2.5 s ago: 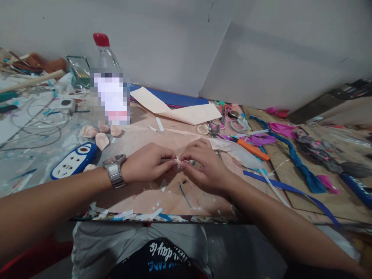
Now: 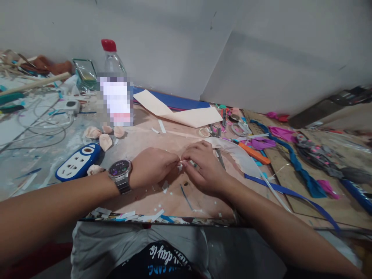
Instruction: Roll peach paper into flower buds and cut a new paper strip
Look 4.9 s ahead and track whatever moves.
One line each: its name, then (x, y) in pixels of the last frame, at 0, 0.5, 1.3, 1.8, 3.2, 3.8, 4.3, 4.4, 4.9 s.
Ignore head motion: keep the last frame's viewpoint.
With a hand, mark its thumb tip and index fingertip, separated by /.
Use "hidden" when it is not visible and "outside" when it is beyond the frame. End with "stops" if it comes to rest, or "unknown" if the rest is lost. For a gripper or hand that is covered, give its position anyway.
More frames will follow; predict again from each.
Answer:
left hand: (177, 163)/(172, 169) (181, 163)/(173, 169) (189, 167)/(180, 179) (190, 164)/(182, 173) (184, 164)/(176, 171) (180, 163)/(175, 167) (182, 165)/(174, 170) stops

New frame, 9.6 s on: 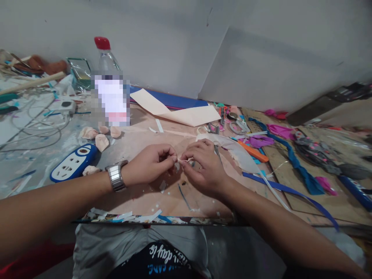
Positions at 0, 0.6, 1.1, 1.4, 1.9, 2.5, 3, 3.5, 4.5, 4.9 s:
left hand: (179, 159)/(176, 166) (178, 164)/(175, 166) (178, 164)/(175, 165) (178, 159)/(177, 159) (179, 160)/(182, 160) (179, 161)/(178, 164) (180, 160)/(181, 164) (180, 161)/(181, 162) (182, 161)/(180, 164) (183, 160)/(182, 160)

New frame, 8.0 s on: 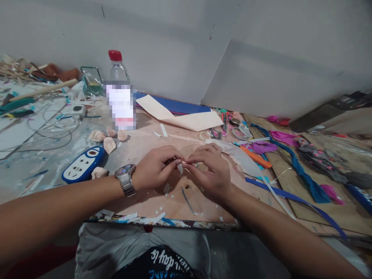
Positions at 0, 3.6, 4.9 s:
long peach crepe paper strip: (225, 147) (209, 145) (217, 142)

